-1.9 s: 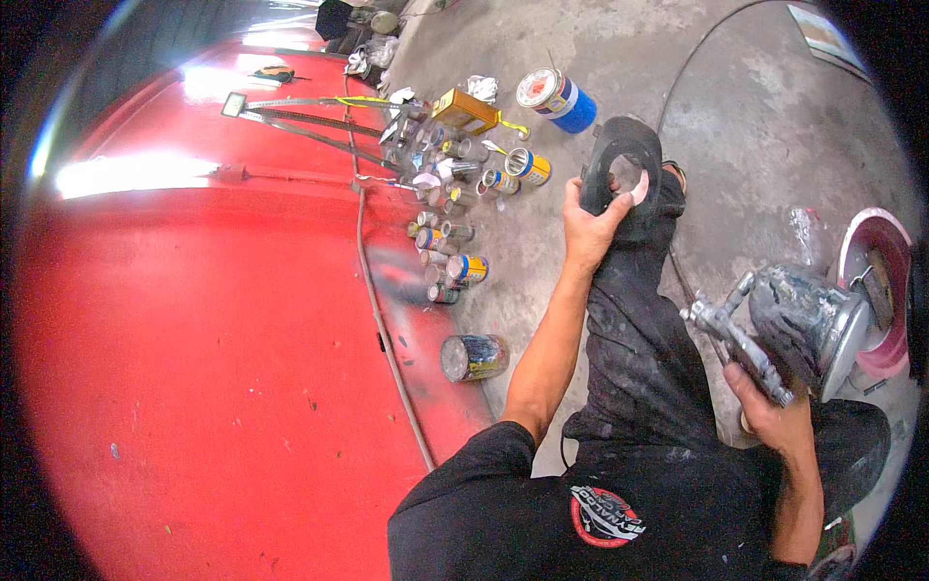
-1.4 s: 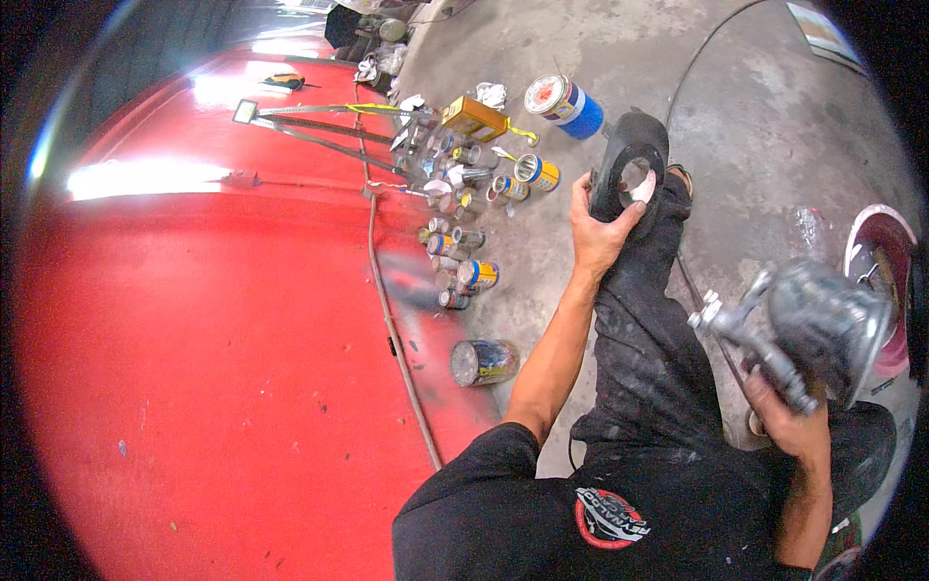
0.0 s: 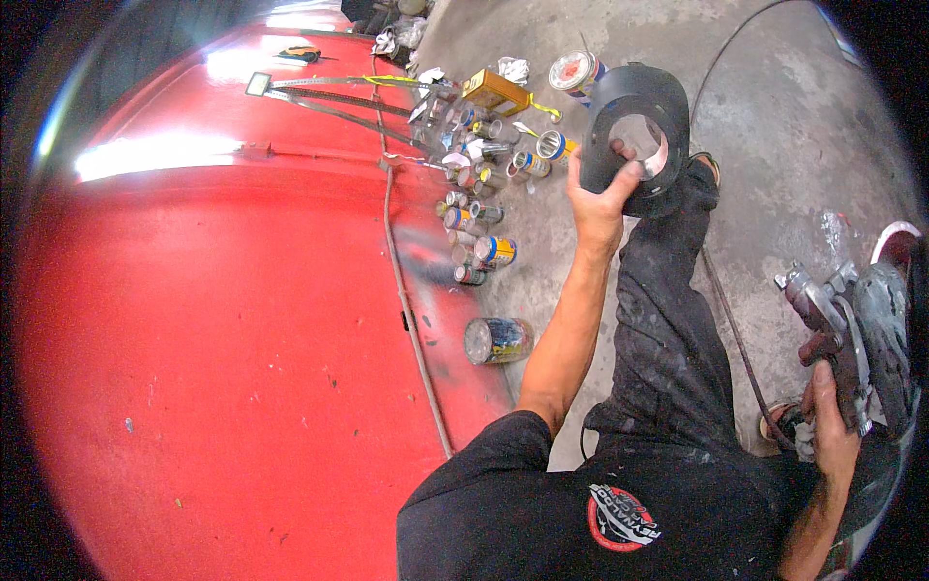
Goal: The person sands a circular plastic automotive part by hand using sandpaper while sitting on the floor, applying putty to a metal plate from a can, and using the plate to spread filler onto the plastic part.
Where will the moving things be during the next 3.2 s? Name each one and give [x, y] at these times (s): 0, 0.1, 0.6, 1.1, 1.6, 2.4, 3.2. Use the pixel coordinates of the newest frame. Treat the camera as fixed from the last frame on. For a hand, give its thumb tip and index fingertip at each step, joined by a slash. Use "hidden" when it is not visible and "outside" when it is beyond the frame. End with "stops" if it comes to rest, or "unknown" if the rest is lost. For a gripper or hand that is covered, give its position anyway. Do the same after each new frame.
black plastic part with round hole: [636, 139] [625, 138] [598, 137] [639, 145] [650, 149] [605, 141] [609, 145]
metal paint spray gun: [852, 337] [849, 337] [840, 352] [830, 359] [839, 344] [863, 320] [850, 350]
left hand: [631, 165]/[605, 140] [594, 149]/[593, 135] [558, 152]/[565, 138] [636, 171]/[616, 149] [643, 178]/[623, 151] [597, 177]/[574, 148] [605, 181]/[579, 153]
right hand: [820, 365]/[813, 361] [814, 369]/[809, 365] [798, 395]/[799, 368] [785, 408]/[790, 381] [810, 389]/[811, 370] [840, 371]/[833, 356] [808, 400]/[813, 366]

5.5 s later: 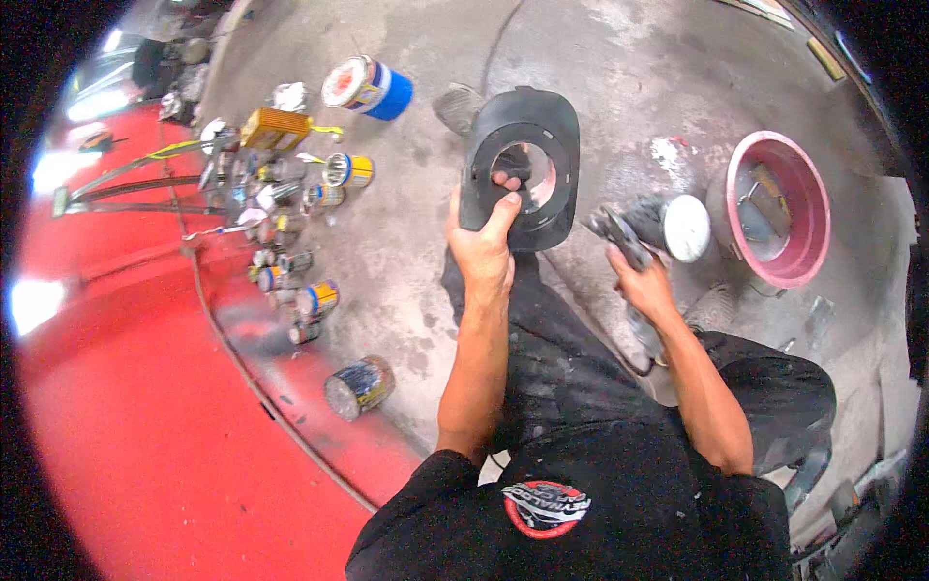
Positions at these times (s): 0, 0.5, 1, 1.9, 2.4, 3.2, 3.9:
black plastic part with round hole: [523, 168] [556, 187] [592, 200] [614, 267] stops
metal paint spray gun: [649, 235] [692, 241] [688, 231] [681, 227] stops
left hand: [517, 198]/[495, 175] [530, 190]/[523, 174] [556, 201]/[554, 191] [455, 213]/[463, 216] [483, 282]/[479, 308] [474, 222]/[476, 217] [455, 256]/[463, 287]
right hand: [610, 248]/[623, 254] [665, 238]/[678, 243] [674, 246]/[677, 251] [548, 214]/[554, 195] [531, 251]/[548, 274] [519, 202]/[526, 202] [511, 268]/[538, 280]

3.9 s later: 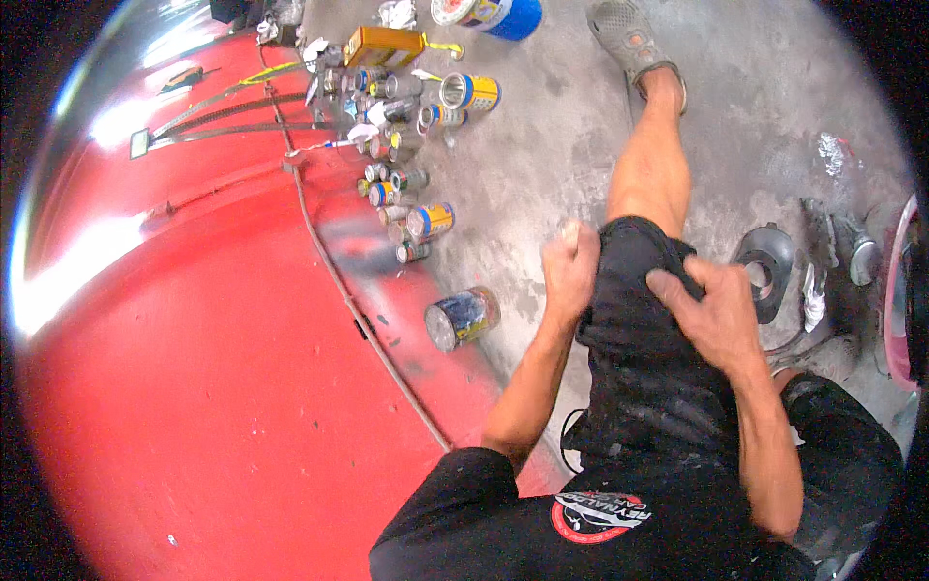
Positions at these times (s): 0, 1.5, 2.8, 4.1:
left hand: [591, 217]/[595, 254] [595, 322]/[593, 317] [617, 340]/[623, 312] [570, 297]/[558, 274]
right hand: [659, 258]/[686, 275] [664, 336]/[658, 320] [652, 356]/[646, 348] [640, 351]/[635, 342]

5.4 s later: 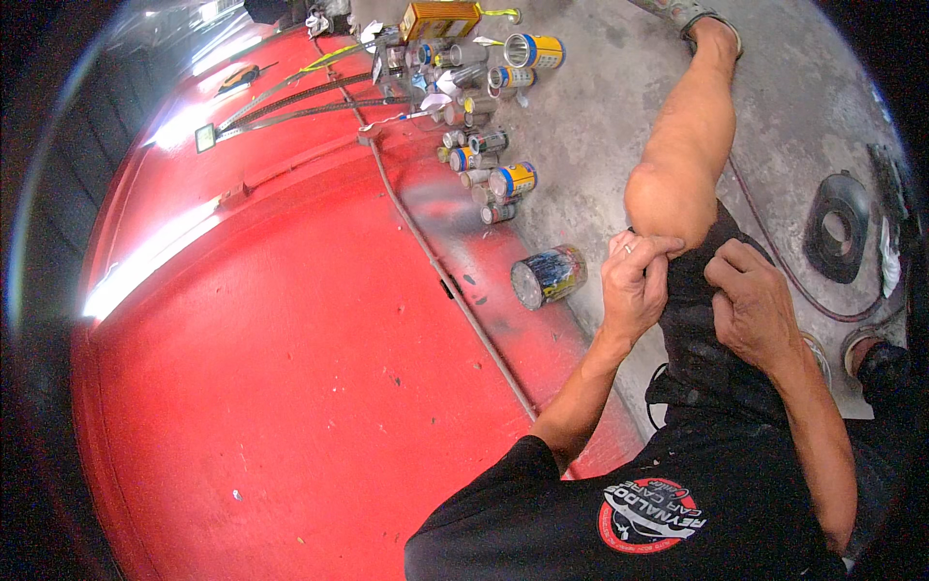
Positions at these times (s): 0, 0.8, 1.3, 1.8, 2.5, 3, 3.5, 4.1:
left hand: [657, 245]/[676, 240] [651, 245]/[627, 212] [685, 261]/[618, 205] [702, 285]/[687, 224] [685, 261]/[655, 205] [636, 248]/[625, 227] [652, 247]/[649, 226] [691, 70]/[698, 79]
right hand: [728, 292]/[722, 280] [730, 293]/[724, 283] [730, 289]/[724, 279] [729, 288]/[726, 281] [728, 289]/[725, 280] [734, 289]/[727, 270] [755, 262]/[752, 246] [757, 92]/[756, 94]

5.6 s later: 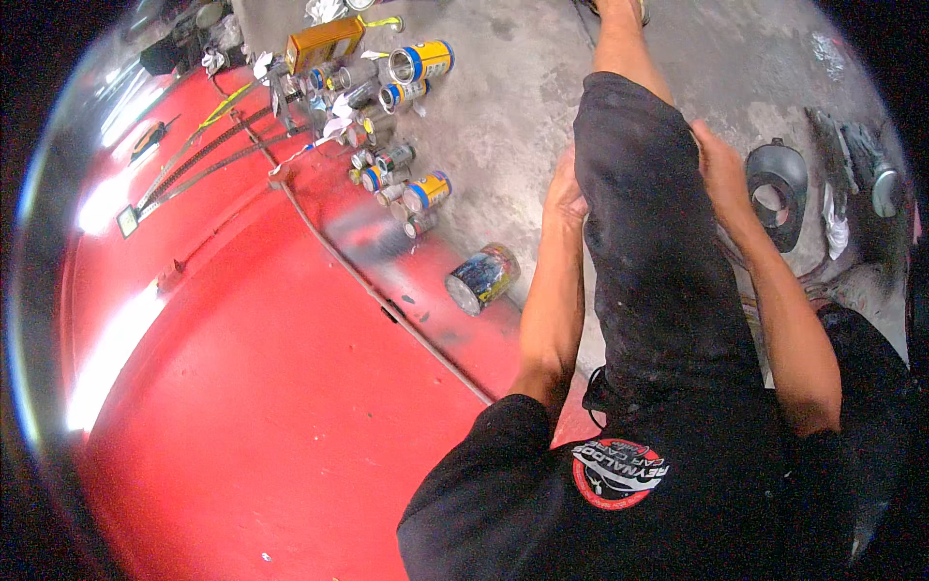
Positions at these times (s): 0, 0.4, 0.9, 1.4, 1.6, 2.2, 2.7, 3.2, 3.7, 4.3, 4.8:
left hand: [593, 133]/[609, 128] [617, 124]/[627, 117] [580, 94]/[591, 86] [568, 147]/[580, 157] [605, 92]/[610, 98] [544, 129]/[542, 112] [583, 199]/[588, 189] [601, 183]/[606, 170] [616, 68]/[626, 78] [656, 146]/[665, 149] [680, 184]/[694, 181]
right hand: [689, 133]/[685, 121] [696, 122]/[698, 121] [689, 133]/[689, 116] [664, 94]/[662, 83] [639, 65]/[641, 61] [658, 103]/[661, 97] [647, 132]/[652, 126] [698, 155]/[702, 152] [679, 72]/[684, 79] [760, 153]/[742, 143] [765, 151]/[756, 146]

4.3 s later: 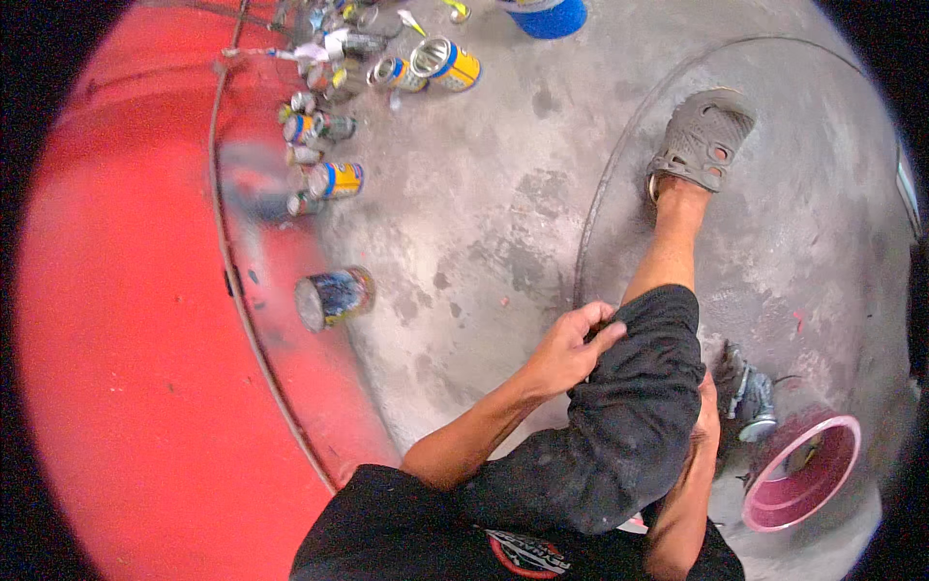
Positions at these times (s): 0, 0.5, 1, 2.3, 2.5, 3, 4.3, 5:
left hand: [621, 322]/[622, 325] [619, 362]/[628, 364] [689, 254]/[675, 212] [667, 273]/[665, 233] [666, 274]/[670, 232] [665, 270]/[666, 229] [682, 255]/[669, 221] [680, 270]/[661, 242]
right hand: [687, 369]/[676, 350] [689, 367]/[681, 355] [674, 360]/[666, 352] [669, 339]/[660, 333] [669, 337]/[660, 332] [664, 337]/[661, 326] [670, 360]/[666, 348] [667, 367]/[663, 355]

